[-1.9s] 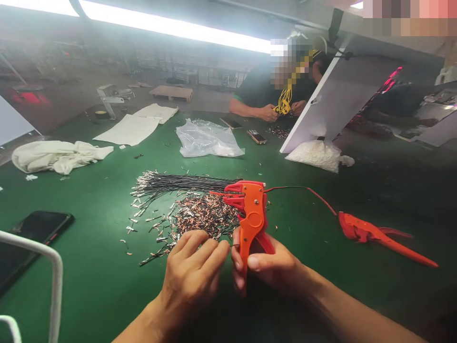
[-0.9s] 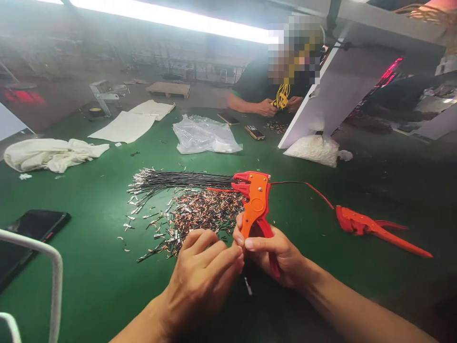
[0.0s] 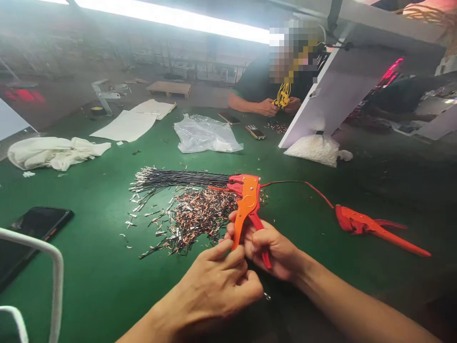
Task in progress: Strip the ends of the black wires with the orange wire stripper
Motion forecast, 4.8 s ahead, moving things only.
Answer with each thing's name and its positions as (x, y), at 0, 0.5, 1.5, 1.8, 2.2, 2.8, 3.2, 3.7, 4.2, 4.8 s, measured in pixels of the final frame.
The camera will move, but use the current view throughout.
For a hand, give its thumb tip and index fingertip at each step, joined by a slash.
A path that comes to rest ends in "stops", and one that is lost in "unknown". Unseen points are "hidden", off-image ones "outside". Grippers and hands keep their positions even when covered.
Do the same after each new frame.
orange wire stripper: (248, 203) (244, 213) (238, 238) (238, 238) (238, 239) (242, 236) (243, 237) (244, 230) (239, 237) (269, 209)
short black wire: (250, 274) (204, 229) (199, 214) (200, 215) (202, 211) (202, 211) (201, 212) (198, 214) (197, 213) hidden
left hand: (244, 270)/(250, 280) (214, 229)/(219, 234) (185, 201)/(195, 195) (187, 202)/(197, 196) (194, 203)/(202, 199) (198, 204)/(210, 204) (199, 207)/(200, 215) (201, 207)/(191, 223) (198, 206)/(190, 223) (207, 214)/(203, 233)
right hand: (257, 256)/(236, 220) (260, 268)/(230, 235) (252, 292)/(221, 263) (252, 292)/(219, 262) (244, 288)/(222, 266) (236, 271)/(232, 268) (236, 274)/(241, 276) (237, 264)/(243, 264) (241, 278)/(234, 269) (249, 235)/(243, 224)

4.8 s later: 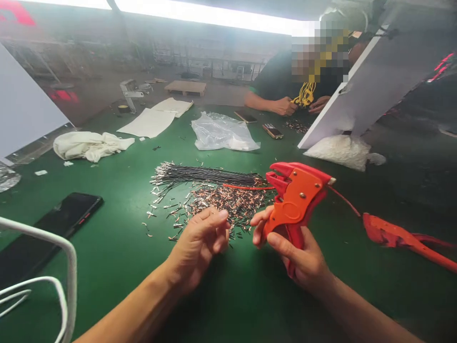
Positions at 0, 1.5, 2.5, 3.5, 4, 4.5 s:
orange wire stripper: (291, 210) (288, 200) (278, 212) (266, 219) (271, 212) (259, 214)
short black wire: hidden hidden (251, 245) (204, 216) hidden hidden
left hand: (226, 210)/(221, 229) (246, 246)/(240, 261) (249, 245)/(251, 251) (208, 218)/(213, 218) (235, 242)/(242, 252) (263, 277)/(270, 289)
right hand: (268, 235)/(262, 223) (270, 217)/(270, 211) (262, 232)/(260, 227) (268, 264)/(252, 243) (284, 262)/(256, 236) (279, 272)/(248, 236)

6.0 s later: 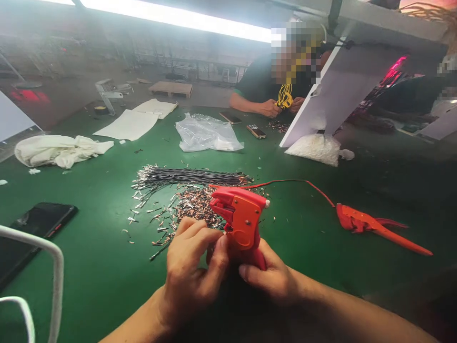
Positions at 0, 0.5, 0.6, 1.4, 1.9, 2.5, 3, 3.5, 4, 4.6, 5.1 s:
orange wire stripper: (245, 236) (242, 236) (242, 234) (257, 205) (260, 207) (249, 221) (250, 237) (249, 240) (254, 243) (256, 240) (256, 239)
short black wire: (226, 233) (225, 232) (225, 231) (237, 239) (237, 241) (191, 209) (200, 211) (207, 216) stops
left hand: (222, 238)/(227, 250) (222, 234)/(227, 248) (222, 234)/(227, 248) (231, 240)/(236, 247) (232, 244)/(236, 247) (192, 216)/(194, 211) (197, 214)/(199, 213) (201, 225)/(208, 217) (201, 223)/(209, 219) (201, 224)/(208, 218) (202, 225)/(207, 223)
right hand: (237, 276)/(231, 273) (235, 257)/(235, 269) (235, 252)/(236, 267) (242, 234)/(241, 223) (242, 237)/(242, 225) (249, 271)/(233, 249) (256, 291)/(234, 272) (249, 279)/(237, 277) (245, 277)/(244, 282) (248, 260)/(246, 280) (253, 254)/(248, 280)

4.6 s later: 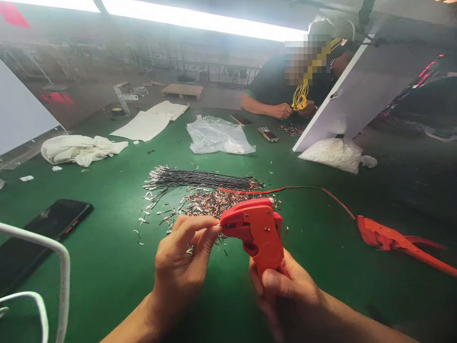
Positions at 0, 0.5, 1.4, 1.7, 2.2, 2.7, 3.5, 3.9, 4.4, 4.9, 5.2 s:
orange wire stripper: (270, 252) (270, 252) (260, 249) (263, 251) (266, 249) (262, 245) (260, 247) (264, 249) (269, 250) (282, 233) (281, 210)
short black wire: (219, 225) (219, 225) (217, 221) (217, 220) (218, 221) (220, 219) (219, 219) (219, 221) (219, 224) (213, 216) (219, 221)
left hand: (213, 232)/(220, 227) (213, 232)/(219, 231) (214, 224)/(218, 231) (210, 224)/(220, 227) (213, 224)/(219, 227) (216, 222)/(220, 231) (215, 222)/(218, 227) (216, 223)/(221, 227) (218, 226)/(224, 231) (210, 218)/(213, 223) (213, 225)/(219, 225)
right hand: (263, 275)/(259, 296) (268, 269)/(261, 296) (266, 264)/(246, 286) (267, 268)/(249, 295) (267, 270)/(258, 298) (269, 266)/(252, 291) (269, 270)/(245, 289) (265, 271)/(250, 294) (267, 267)/(261, 304) (296, 250)/(261, 269) (271, 224)/(275, 223)

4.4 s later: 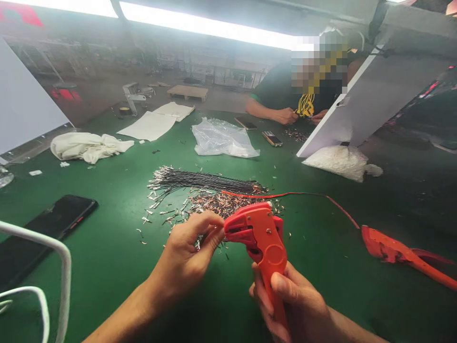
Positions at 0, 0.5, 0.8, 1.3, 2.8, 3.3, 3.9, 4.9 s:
orange wire stripper: (274, 256) (289, 240) (286, 216) (244, 261) (247, 273) (247, 273) (266, 232) (262, 244)
short black wire: (224, 227) (217, 218) (223, 223) (233, 235) (247, 247) (214, 214) (216, 220) (220, 222)
left hand: (223, 229)/(228, 235) (214, 221)/(217, 225) (217, 228)/(223, 228) (226, 238)/(232, 242) (247, 251)/(242, 270) (211, 219)/(215, 219) (211, 226)/(218, 225) (211, 227)/(222, 230)
right hand: (271, 273)/(263, 310) (302, 257)/(265, 275) (275, 229)/(278, 229) (240, 275)/(248, 249) (251, 246)/(248, 250) (262, 317)/(253, 255) (299, 255)/(260, 251) (275, 290)/(248, 268)

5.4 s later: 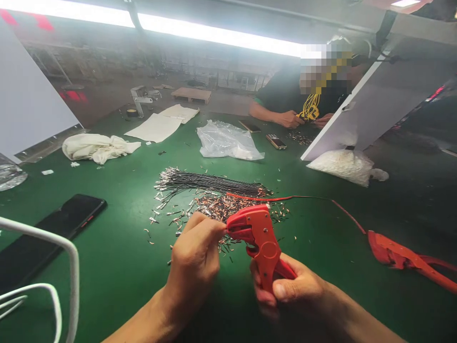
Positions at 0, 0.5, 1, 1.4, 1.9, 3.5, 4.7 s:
orange wire stripper: (268, 252) (270, 251) (271, 243) (273, 249) (259, 270) (250, 305) (250, 305)
short black wire: (226, 227) (227, 225) (227, 224) (221, 219) (217, 216) hidden hidden
left hand: (217, 229)/(229, 239) (219, 228)/(230, 235) (221, 227)/(230, 231) (218, 221)/(223, 224) (215, 221)/(220, 223) (229, 239)/(235, 244) (237, 245)/(240, 249)
right hand: (280, 297)/(263, 286) (275, 290)/(259, 290) (273, 274)/(267, 284) (296, 284)/(260, 284) (264, 279)/(262, 261) (272, 248)/(255, 249) (255, 228)/(248, 230)

